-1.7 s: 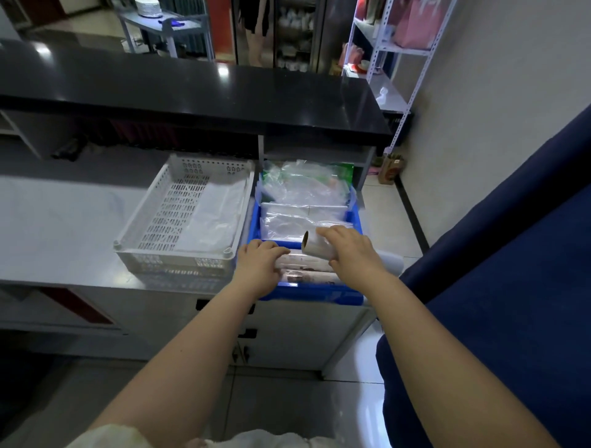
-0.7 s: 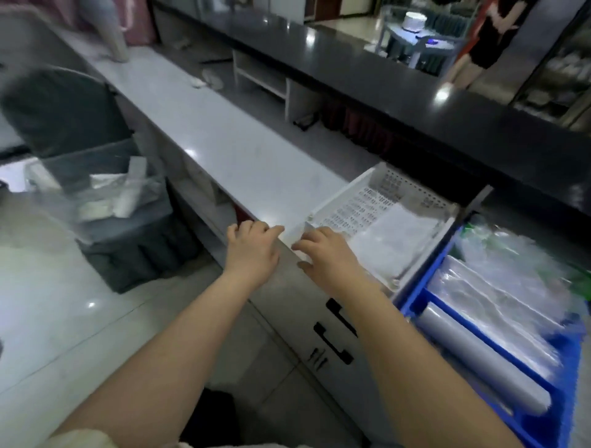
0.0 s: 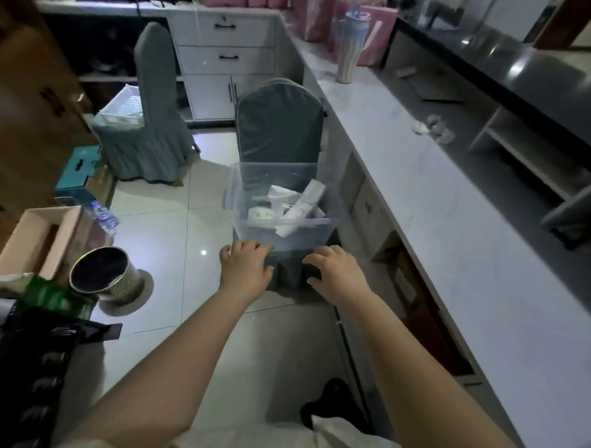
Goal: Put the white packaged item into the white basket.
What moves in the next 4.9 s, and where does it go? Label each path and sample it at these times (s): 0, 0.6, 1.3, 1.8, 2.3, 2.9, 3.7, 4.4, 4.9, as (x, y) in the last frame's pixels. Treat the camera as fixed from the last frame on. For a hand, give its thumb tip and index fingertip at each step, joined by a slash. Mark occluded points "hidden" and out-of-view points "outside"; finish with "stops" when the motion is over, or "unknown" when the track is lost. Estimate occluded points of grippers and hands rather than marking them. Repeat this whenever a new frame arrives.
bundle of white plastic bags: (283, 195) (283, 195) (283, 195) (283, 195) (281, 202) (282, 194) (286, 140) (424, 127) outside
bundle of white plastic bags: (302, 207) (302, 207) (302, 207) (304, 207) (308, 219) (301, 208) (309, 173) (438, 226) outside
left hand: (270, 265)/(271, 245) (279, 194)/(278, 182) (279, 188)/(287, 180) (277, 199)/(282, 193) (296, 199)/(302, 195) (279, 186)/(280, 186) (279, 138)/(285, 136) (425, 135)/(430, 136) outside
right hand: (309, 276)/(304, 255) (310, 187)/(303, 180) (306, 187)/(300, 183) (304, 199)/(301, 192) (309, 210)/(309, 213) (313, 201)/(307, 198) (314, 173)/(314, 169) (438, 228)/(442, 230) outside

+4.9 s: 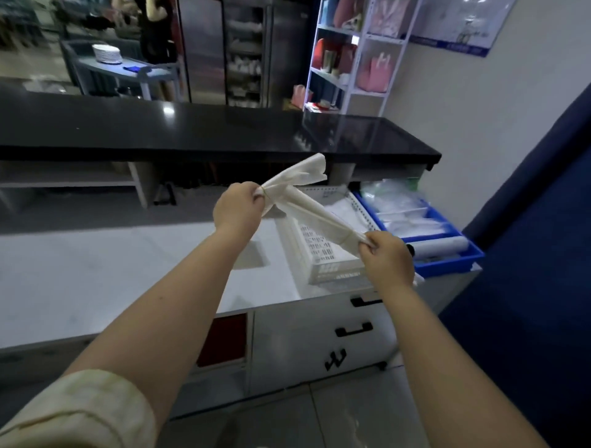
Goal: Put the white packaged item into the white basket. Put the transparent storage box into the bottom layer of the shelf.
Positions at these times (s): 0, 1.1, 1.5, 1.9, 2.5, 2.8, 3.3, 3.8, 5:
bundle of white plastic bags: (266, 189) (330, 209) (317, 225) (314, 227) (310, 221) stops
bundle of white plastic bags: (340, 232) (326, 217) hidden hidden hidden hidden hidden hidden hidden
left hand: (255, 195)/(261, 202) (320, 206)/(322, 201) (303, 202)/(299, 193) (309, 221)/(306, 211) (290, 184)/(285, 169) (188, 233)/(168, 209) unknown
right hand: (366, 243)/(366, 250) (340, 205)/(339, 203) (326, 224)/(326, 218) (321, 229)/(327, 219) (312, 176)/(304, 163) (218, 209)/(201, 190) unknown

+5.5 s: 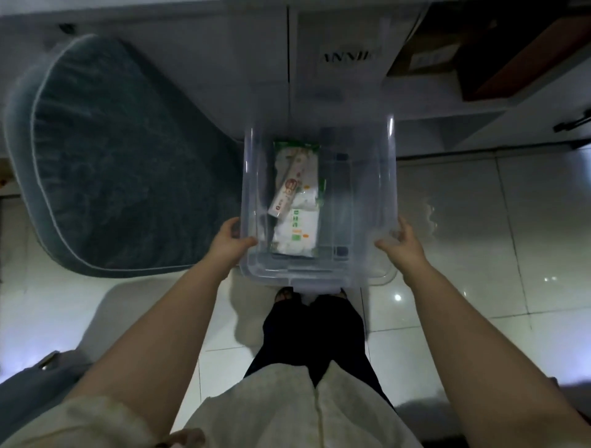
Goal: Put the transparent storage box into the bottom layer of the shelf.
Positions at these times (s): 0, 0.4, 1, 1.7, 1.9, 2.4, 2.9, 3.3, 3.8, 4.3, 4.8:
transparent storage box: (319, 199) (330, 199) (574, 194) outside outside outside outside outside outside outside outside
left hand: (256, 240)/(238, 220) (255, 266)/(260, 233) (469, 250)/(497, 205) outside outside outside outside outside outside outside outside
right hand: (377, 242)/(396, 219) (397, 280)/(397, 246) outside outside unknown

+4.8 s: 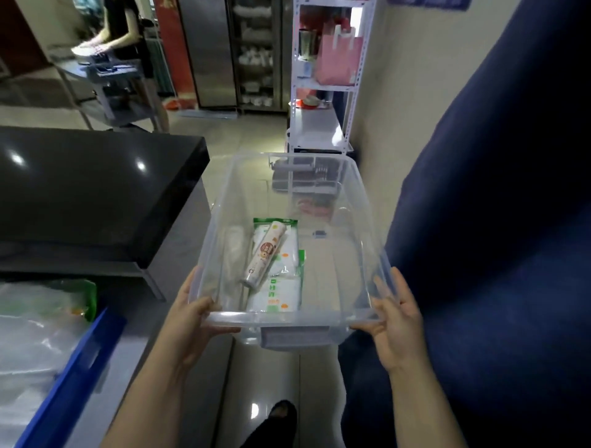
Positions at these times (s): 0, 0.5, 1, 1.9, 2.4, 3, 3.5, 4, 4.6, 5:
transparent storage box: (294, 248) (309, 179) (311, 126) (226, 87) (219, 69) (236, 82) (255, 103) (265, 116) (277, 125) (282, 136)
left hand: (217, 310)/(215, 262) (264, 202)/(256, 178) (286, 139)/(275, 123) (206, 92)/(198, 80) (203, 74)/(199, 62) (212, 76)/(212, 72) (232, 85)/(238, 86) (247, 95)/(254, 98) (263, 107)/(272, 108) (269, 117)/(271, 120)
right hand: (374, 298)/(389, 268) (362, 201)/(371, 183) (353, 134)/(354, 122) (256, 89)/(259, 81) (242, 73)/(243, 64) (244, 82)/(249, 79) (251, 100)/(258, 100) (256, 110)/(263, 113) (261, 115)/(271, 119) (266, 127)/(268, 129)

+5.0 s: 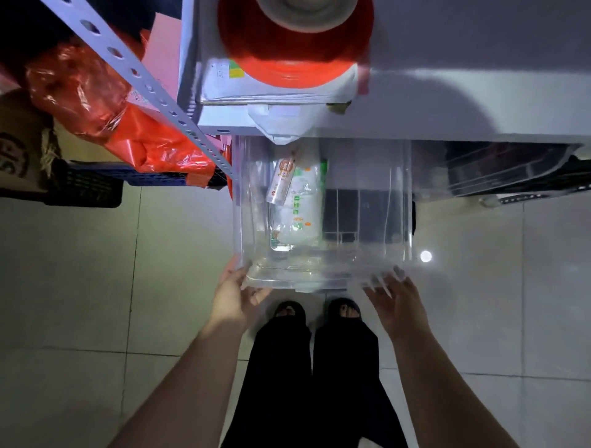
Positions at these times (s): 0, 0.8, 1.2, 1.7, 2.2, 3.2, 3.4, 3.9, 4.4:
transparent storage box: (323, 211) (312, 187) (324, 175) stops
transparent plastic lid: (485, 166) (485, 166) (485, 166) (491, 166) (432, 149) (422, 168) (386, 167) (412, 188) (436, 199)
left hand: (250, 271)/(244, 257) (280, 229)/(275, 203) (483, 213)/(493, 187) (507, 193)/(503, 151) (485, 181)/(499, 143) (505, 203)/(465, 168) unknown
right hand: (385, 279)/(388, 267) (436, 250)/(445, 240) (521, 258)/(524, 250) (449, 211)/(436, 207) (423, 188)/(417, 184) (411, 206)/(412, 203) (415, 211)/(419, 204) (469, 226)/(453, 222) (493, 257)/(503, 238)

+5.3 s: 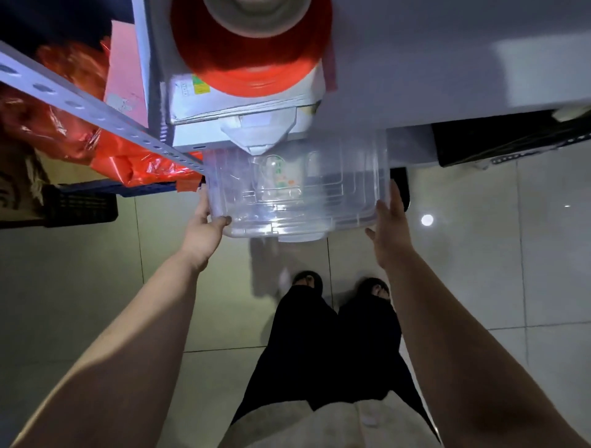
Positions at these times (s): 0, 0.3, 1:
left hand: (227, 220)/(211, 184) (220, 211)/(227, 216) (240, 197)/(221, 177)
right hand: (378, 201)/(391, 180) (377, 206)/(370, 210) (374, 185)/(387, 171)

